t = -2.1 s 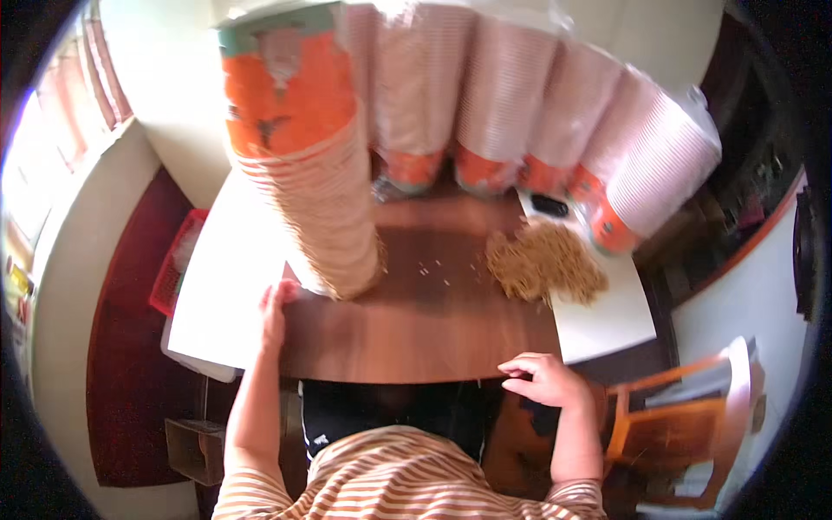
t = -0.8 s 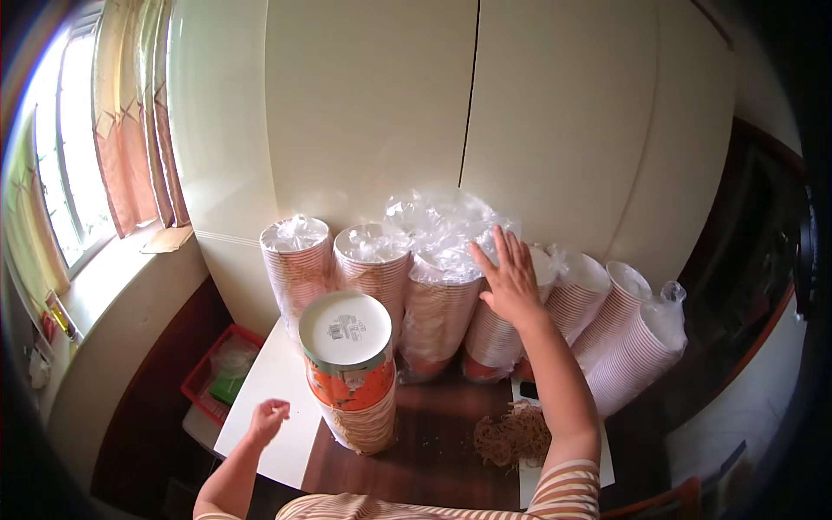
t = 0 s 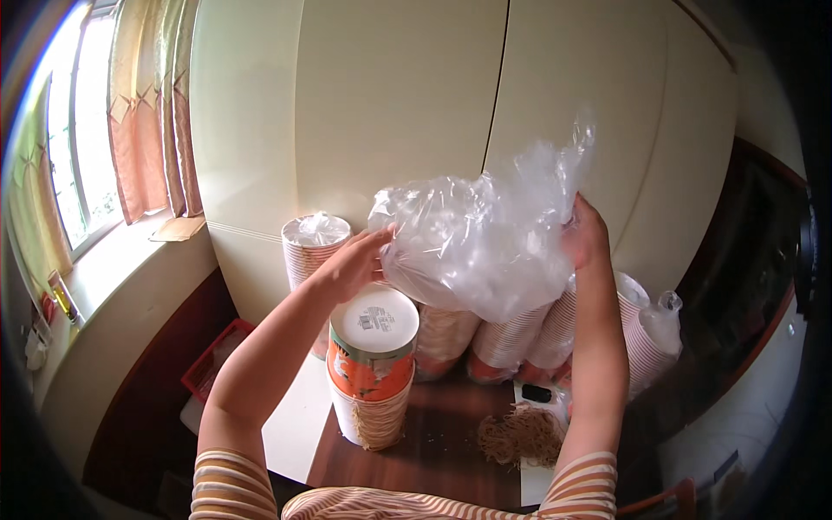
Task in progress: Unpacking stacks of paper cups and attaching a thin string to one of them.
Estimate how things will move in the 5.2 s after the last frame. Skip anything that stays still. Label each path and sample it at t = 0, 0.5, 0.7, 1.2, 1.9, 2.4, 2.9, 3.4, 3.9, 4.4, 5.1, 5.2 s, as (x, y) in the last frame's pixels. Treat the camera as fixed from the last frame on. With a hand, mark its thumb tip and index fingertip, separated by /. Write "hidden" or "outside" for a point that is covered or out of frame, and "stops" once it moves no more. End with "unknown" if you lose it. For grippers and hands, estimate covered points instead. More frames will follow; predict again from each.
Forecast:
clear plastic bag: (481, 240) (501, 356) (436, 416) (436, 435) (501, 360) (551, 342) (523, 458) (491, 475) (499, 450) (479, 460) (457, 349) (463, 347)
left hand: (393, 226)/(404, 238) (411, 293)/(422, 293) (421, 321)/(430, 319) (396, 405)/(417, 391) (391, 435)/(382, 404) (406, 421)/(444, 456) (443, 398)/(473, 410) (452, 398)/(463, 411) (412, 426)/(428, 413) (351, 407)/(371, 409) (327, 317)/(334, 328) (328, 335)/(333, 344)
right hand: (576, 186)/(568, 195) (578, 284)/(515, 276) (558, 357)/(480, 318) (472, 405)/(468, 386) (566, 328)/(560, 318) (614, 339)/(608, 319) (620, 413)/(596, 410) (521, 411)/(471, 376) (535, 375)/(529, 371) (501, 413)/(475, 408) (436, 322)/(431, 322) (430, 327)/(425, 326)

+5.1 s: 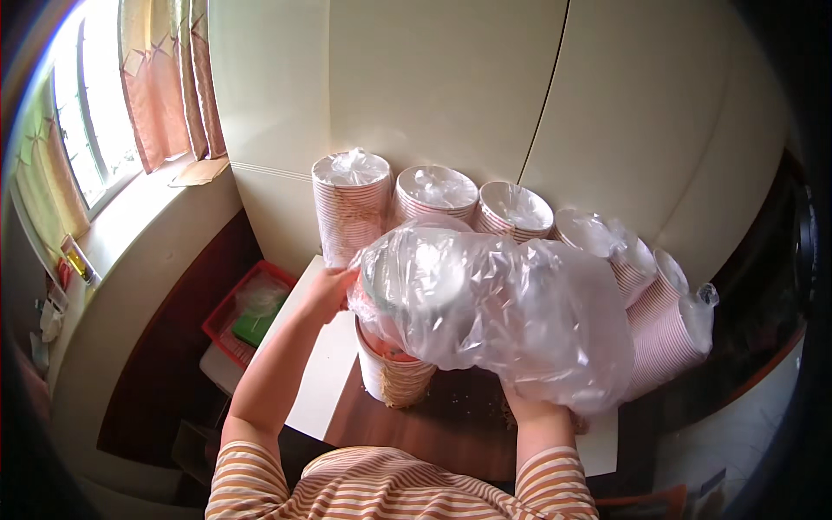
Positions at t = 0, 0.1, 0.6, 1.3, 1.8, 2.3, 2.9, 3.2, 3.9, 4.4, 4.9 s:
stack of orange paper cups with strings: (403, 331) (403, 331) (403, 331) (403, 331) (403, 331) (403, 331) (403, 331) (410, 318) (410, 318) (402, 325) (439, 336)
clear plastic bag: (494, 309) (499, 307) (475, 296) (458, 283) (461, 308) (445, 280) (429, 305) (419, 303) (414, 301) (405, 312) (448, 346)
left hand: (356, 265)/(363, 276) (356, 284)/(360, 293) (357, 337)/(356, 343) (360, 370)/(356, 375) (354, 374)/(350, 363) (359, 297)/(378, 281) (354, 339)/(354, 326) (395, 376)/(357, 319) (397, 373)/(356, 321) (383, 384)/(360, 343) (361, 368)/(370, 377)
right hand: (474, 278)/(468, 277) (467, 282)/(461, 280) (443, 314)/(441, 309) (421, 350)/(424, 344) (449, 360)/(449, 350) (452, 313)/(452, 299) (454, 340)/(449, 332) (408, 372)/(444, 332) (394, 332)/(392, 310) (414, 343)/(427, 289) (490, 349)/(500, 320)

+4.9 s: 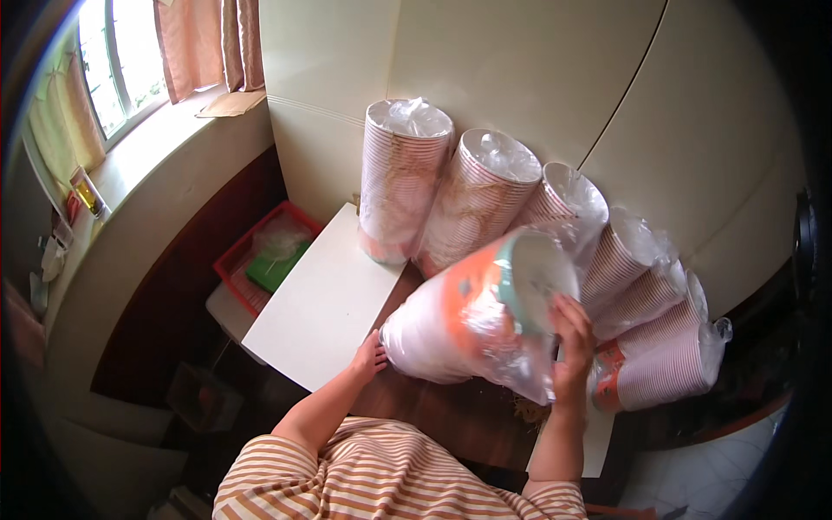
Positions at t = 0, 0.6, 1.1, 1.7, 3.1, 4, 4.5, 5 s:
stack of orange paper cups with strings: (474, 312) (494, 327) (486, 287) (505, 327) (534, 346) stops
clear plastic bag: (478, 322) (500, 333) (483, 300) (505, 327) (552, 325) (605, 325) (569, 286) (604, 233)
left hand: (378, 330)/(385, 339) (418, 290)/(409, 279) (580, 331)/(554, 294) (560, 289)/(548, 262) (513, 258)/(512, 241) (526, 412)/(533, 402) (692, 222)/(710, 175) unknown
right hand: (535, 339)/(552, 311) (584, 381)/(587, 367) (482, 360)/(464, 342) (504, 374)/(498, 370) (629, 357)/(634, 368) (700, 289)/(694, 282) (595, 313)/(588, 256) (645, 294)/(631, 236)

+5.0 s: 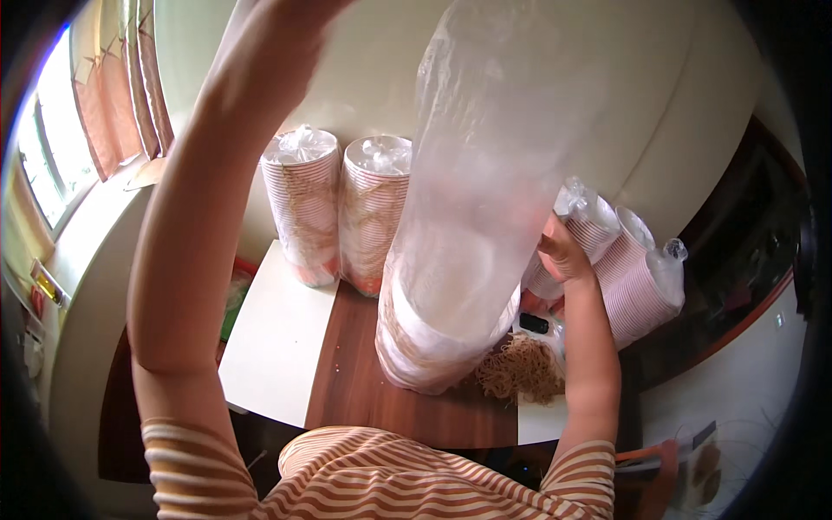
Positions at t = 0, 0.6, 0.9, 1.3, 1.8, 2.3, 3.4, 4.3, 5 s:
clear plastic bag: (478, 195) (478, 181) (472, 207) (474, 239) (474, 263) (492, 243) (494, 226) (467, 328) (448, 355)
left hand: outside (529, 253)/(526, 189) (565, 103)/(554, 122) (613, 155)/(619, 152) (603, 197)/(569, 146) (474, 305)/(479, 230) (492, 290)/(495, 293) (481, 308)/(484, 300) (492, 303)/(464, 326)
right hand: (544, 239)/(528, 190) (506, 89)/(495, 94) (696, 73)/(641, 25) (436, 304)/(432, 250) (442, 250)/(434, 256) (464, 214)/(452, 228) (487, 252)/(510, 265) (497, 309)/(493, 325) (480, 328)/(440, 331)

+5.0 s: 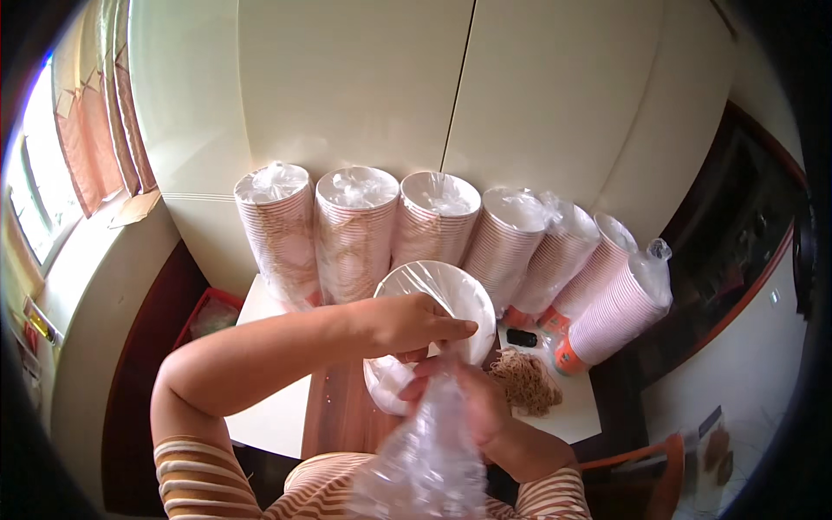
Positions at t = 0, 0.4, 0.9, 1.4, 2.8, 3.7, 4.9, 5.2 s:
clear plastic bag: (429, 383) (382, 376) (439, 317) (441, 342) (439, 337) (437, 333) stops
left hand: (468, 330)/(444, 354) (438, 349)/(428, 349) (419, 318)/(436, 308) (417, 318)/(418, 312) (456, 302)/(429, 317) (426, 311)/(449, 331) (430, 327)/(468, 328) (419, 334)/(452, 322)
right hand: (458, 356)/(420, 361) (408, 437)/(406, 428) (489, 295)/(474, 267) (464, 315)/(463, 288) (465, 309)/(467, 305) (453, 367)/(462, 353) (466, 334)/(477, 327) (469, 329)/(480, 326)

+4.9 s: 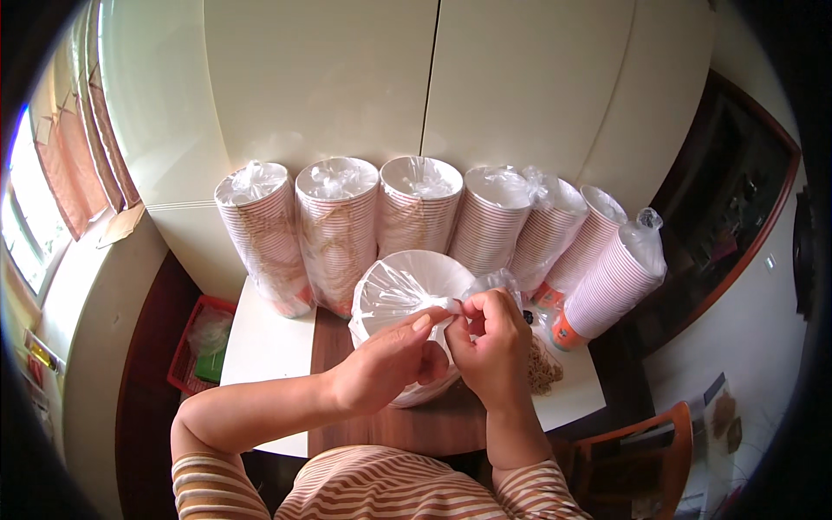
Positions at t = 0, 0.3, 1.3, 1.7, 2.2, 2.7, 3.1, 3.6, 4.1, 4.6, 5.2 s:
stack of orange paper cups with strings: (411, 328) (411, 328) (411, 328) (411, 328) (411, 328) (411, 328) (411, 328) (420, 316) (384, 315) (350, 305) (366, 292)
clear plastic bag: (422, 312) (428, 311) (418, 320) (415, 320) (424, 318) (421, 314) (423, 314) (413, 321) (379, 320) (340, 303) (371, 290)
plastic-wrapped stack of paper cups: (490, 224) (490, 224) (490, 224) (490, 224) (490, 224) (490, 224) (490, 224) (490, 224) (487, 235) (472, 275) (460, 377)
left hand: (419, 311)/(460, 310) (408, 319)/(443, 305) (424, 339)/(417, 305) (422, 328)/(416, 296) (405, 341)/(420, 327) (445, 352)/(423, 310) (440, 377)/(423, 328) (384, 380)/(376, 366) (376, 384)/(348, 372) (338, 350)/(304, 341) (392, 322)/(370, 309)
right hand: (459, 317)/(469, 309) (462, 312)/(473, 308) (422, 321)/(426, 293) (413, 330)/(414, 295) (411, 338)/(410, 310) (442, 350)/(442, 320) (448, 353)/(447, 332) (514, 246)/(522, 235) (483, 223)/(491, 217) (475, 287)/(487, 282) (477, 448)/(485, 445)

